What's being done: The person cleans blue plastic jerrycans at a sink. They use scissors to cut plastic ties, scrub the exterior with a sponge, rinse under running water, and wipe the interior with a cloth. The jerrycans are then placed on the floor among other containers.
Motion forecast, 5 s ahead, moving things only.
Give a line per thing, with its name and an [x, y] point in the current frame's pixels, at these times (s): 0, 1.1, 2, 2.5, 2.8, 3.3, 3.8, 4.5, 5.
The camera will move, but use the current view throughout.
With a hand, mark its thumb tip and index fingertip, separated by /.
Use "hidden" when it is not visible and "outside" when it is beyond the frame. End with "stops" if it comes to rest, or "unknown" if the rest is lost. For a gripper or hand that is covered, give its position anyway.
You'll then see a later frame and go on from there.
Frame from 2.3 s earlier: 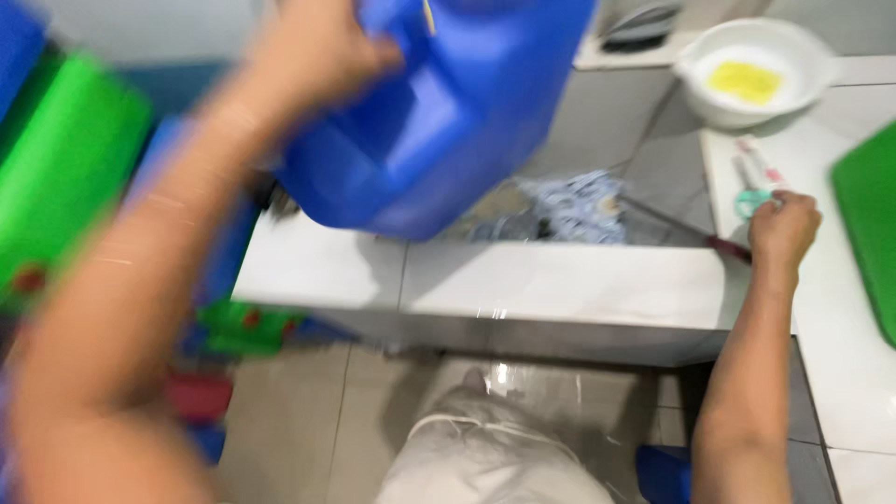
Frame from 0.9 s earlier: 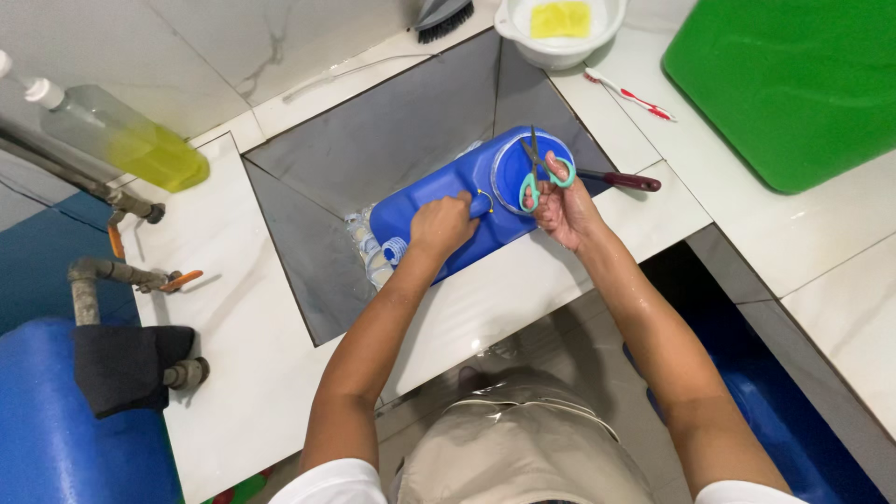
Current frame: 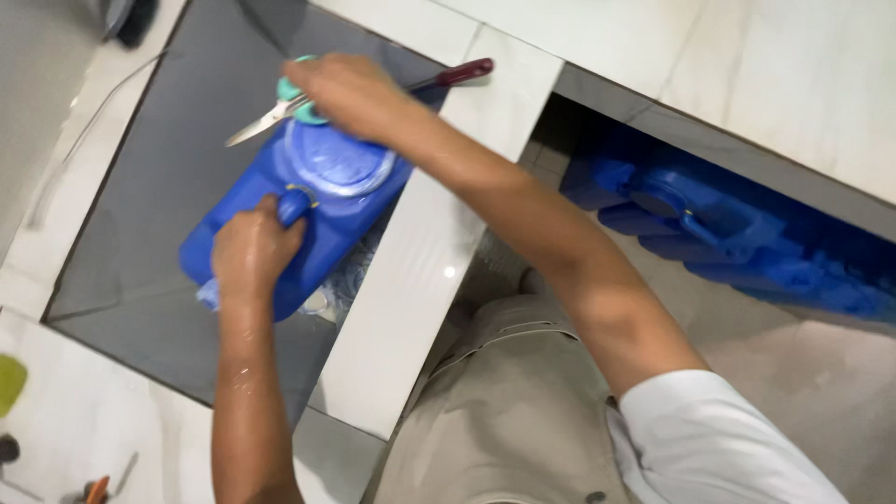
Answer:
blue plastic jerrycan: [297, 213] [305, 201] [306, 179] [268, 213] [251, 210] [241, 203] [237, 213] [228, 222] [226, 222]
teal-handled scissors: [284, 106] [296, 69] [280, 45] outside [272, 19] [346, 163] [325, 178] [295, 171] [318, 143]
round blue screw lid: [340, 151] [356, 130] [348, 97] [177, 141] [91, 203] [85, 207] [98, 235] [102, 267] [101, 265]
large clear plastic seal ring: [340, 160] [358, 135] [353, 103] [367, 40] hidden hidden hidden hidden hidden
small clear plastic cap seal: [209, 294] [215, 272] [229, 254] [274, 226] [302, 210] [291, 162] [288, 158] [257, 151] [285, 99]
left hand: [302, 219]/[276, 210] [304, 201]/[285, 195] [306, 176]/[287, 169] [229, 223]/[212, 231] [201, 173]/[206, 174] [175, 144]/[182, 151] [175, 161]/[184, 164] [145, 179]/[152, 180] [138, 175]/[149, 176]
right hand: [319, 97]/[300, 70] [326, 79]/[310, 49] [306, 55]/[292, 32] outside [271, 30]/[285, 25] [352, 135]/[373, 190] [329, 188]/[349, 202] [308, 180]/[322, 195] [304, 151]/[314, 160]

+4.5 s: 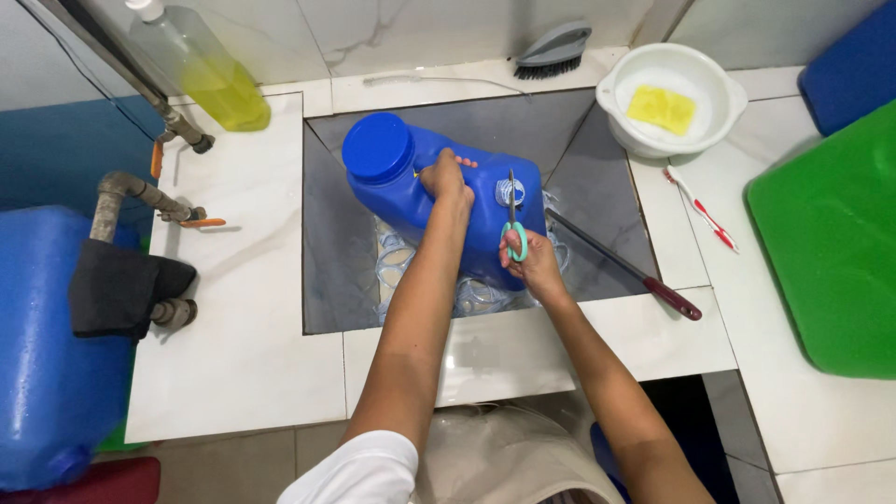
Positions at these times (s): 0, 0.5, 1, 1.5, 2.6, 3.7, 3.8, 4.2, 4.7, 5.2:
blue plastic jerrycan: [448, 200] [449, 200] [455, 210] [496, 202] [471, 203] [472, 206] [478, 204] [485, 208] [493, 208] [467, 220]
teal-handled scissors: [514, 224] [549, 231] [619, 211] [564, 198] [582, 211] [694, 256] [690, 250] [713, 253] stops
yellow sponge: [661, 109] [661, 109] [661, 109] [661, 109] [661, 109] [661, 109] [661, 109] [641, 96] [505, 118] [489, 107]
round blue screw lid: [377, 147] [380, 147] [422, 121] [477, 106] [410, 147] [464, 115] [488, 120] [523, 131] [553, 144] [505, 158]
small clear plastic cap seal: [510, 192] [558, 190] [611, 189] [532, 178] hidden hidden hidden hidden hidden hidden
left hand: [449, 139]/[451, 143] [451, 136]/[454, 142] [445, 188]/[441, 188] [536, 153]/[532, 155] [489, 150]/[490, 157] [487, 186]/[482, 187] [481, 197]/[476, 190] [485, 181]/[463, 167] [505, 195]/[476, 196] [466, 208]/[436, 203]
right hand: [511, 234]/[504, 248] [531, 221]/[526, 229] [598, 219]/[624, 224] [539, 202]/[559, 232] [567, 220]/[568, 257] [692, 263]/[701, 272] [687, 232]/[696, 240] [623, 115]/[637, 77] [488, 144]/[485, 135] [487, 125]/[485, 121]

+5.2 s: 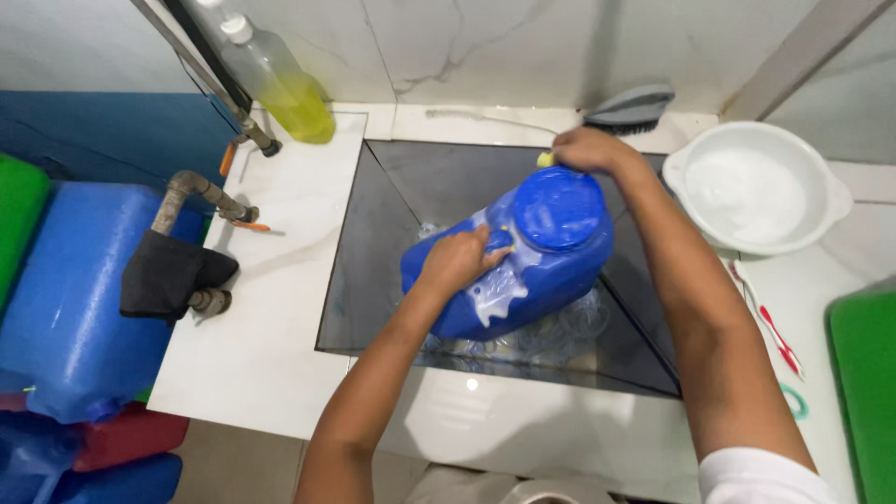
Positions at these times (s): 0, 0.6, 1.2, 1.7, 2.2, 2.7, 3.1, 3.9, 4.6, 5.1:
blue plastic jerrycan: [507, 263] [489, 246] [462, 262] [460, 261] [491, 261] [476, 251] [478, 257] [481, 264] [475, 256] [504, 256]
yellow sponge: [547, 160] [454, 254] [509, 298] [515, 280] [562, 205] [548, 205] [530, 162] [564, 218] [512, 222] [621, 183]
round blue screw lid: [559, 209] [457, 164] [402, 184] [399, 184] [518, 236] [425, 284] [413, 298] [389, 276] [430, 297] [521, 247]
left hand: [507, 251]/[479, 239] [439, 215]/[421, 221] [400, 227]/[382, 237] [395, 226]/[382, 243] [456, 240]/[444, 237] [468, 210]/[444, 176] [470, 231]/[458, 200] [480, 262]/[475, 231] [455, 199]/[436, 186] [481, 179]/[453, 156]
right hand: [547, 170]/[547, 165] [457, 286]/[449, 272] [502, 291]/[500, 262] [499, 280]/[512, 254] [557, 198]/[543, 202] [537, 196]/[545, 184] [516, 154]/[518, 166] [555, 206]/[540, 214] [501, 226]/[512, 209] [639, 200]/[630, 186]

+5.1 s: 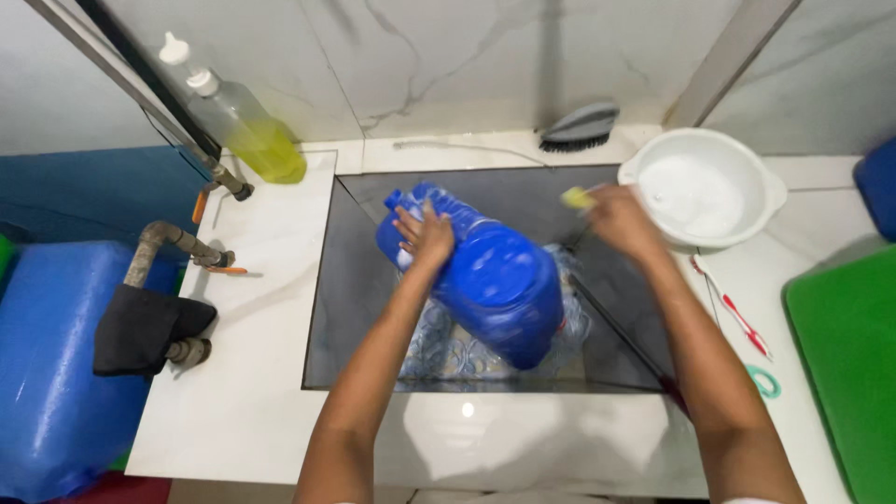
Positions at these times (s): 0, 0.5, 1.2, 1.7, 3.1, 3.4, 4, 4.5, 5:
blue plastic jerrycan: [479, 277] [496, 270] [503, 274] [469, 280] [491, 243] [472, 255] [441, 280] [477, 259] [490, 264]
yellow sponge: [578, 199] [695, 187] stops
round blue screw lid: [494, 267] [526, 190] [552, 215] [497, 207] [547, 187] [517, 167] [407, 209] [533, 184] [555, 231]
left hand: [450, 206]/[421, 187] [481, 234]/[467, 230] [196, 159]/[193, 175] [460, 256]/[440, 240] [480, 203]/[484, 179] [468, 219]/[451, 211] [404, 258]/[393, 257] [493, 224]/[472, 213] [486, 250]/[480, 233]
right hand: [598, 213]/[588, 201] [503, 175]/[512, 147] [514, 197]/[537, 176] [452, 154]/[462, 155] [430, 144]/[427, 156] [431, 153]/[426, 164] [426, 157]/[423, 167] [455, 151]/[489, 122] [521, 259]/[522, 206]

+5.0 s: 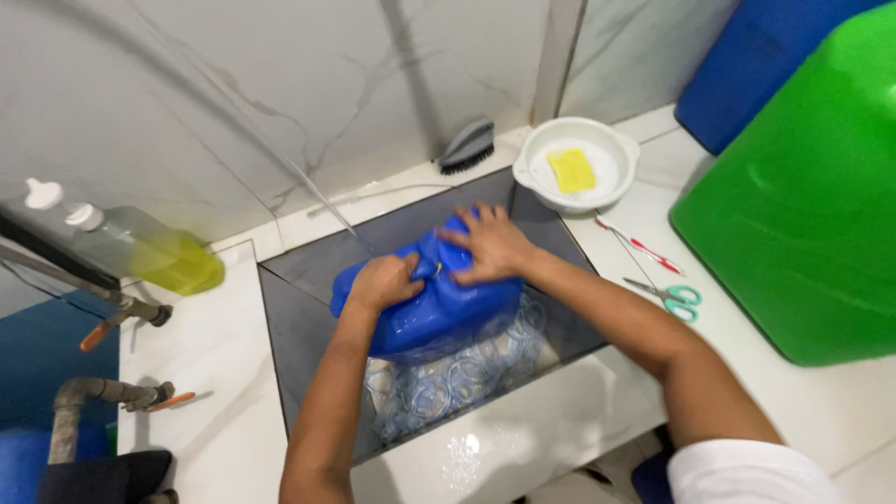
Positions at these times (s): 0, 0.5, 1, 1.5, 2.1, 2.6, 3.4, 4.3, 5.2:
blue plastic jerrycan: [431, 294] [437, 292] [425, 312] [423, 320] [421, 295] [393, 316] [397, 320] [392, 310] [294, 225]
round blue screw lid: [476, 244] [477, 215] [423, 196] [298, 231] [365, 202] [235, 416] [210, 421] stops
left hand: [423, 283]/[411, 270] [444, 275]/[430, 264] [412, 312]/[399, 303] [416, 325]/[398, 315] [410, 252]/[389, 240] [366, 288]/[342, 287] [360, 297]/[340, 284] [355, 281]/[345, 281] [264, 361]/[298, 335]
right hand: [457, 279]/[440, 233] [449, 253]/[444, 195] [440, 158]/[419, 164] [308, 184]/[309, 200] [358, 183]/[349, 181] [243, 374]/[254, 362] [330, 220]/[332, 232] [341, 207]/[341, 214] [211, 164]/[185, 95]

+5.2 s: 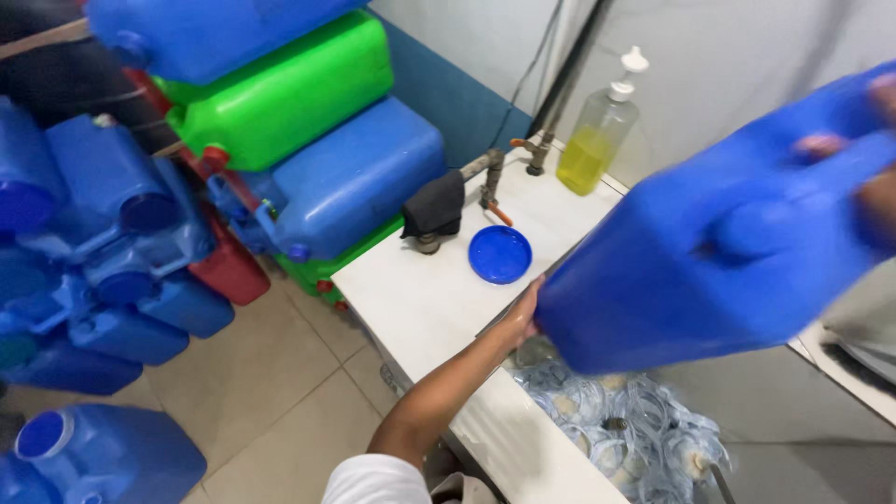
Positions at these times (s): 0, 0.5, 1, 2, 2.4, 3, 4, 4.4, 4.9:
blue plastic jerrycan: [714, 245] [673, 182] [689, 178] [758, 324] [831, 360] [677, 374] [674, 371] [637, 376] [641, 363]
left hand: [549, 271]/[575, 286] [465, 233]/[483, 238] [445, 230]/[464, 227] [617, 205]/[620, 170] outside [690, 263]/[675, 229] [705, 335]/[718, 291] [661, 316]/[629, 322] [562, 313]/[556, 333]
right hand: [770, 162]/[832, 111] [765, 154]/[797, 137] [872, 101]/outside [831, 350]/[836, 324] [747, 380]/[753, 359] [804, 419]/[881, 414] [707, 262]/[695, 265] [682, 282]/[678, 272] [651, 308]/[678, 274]

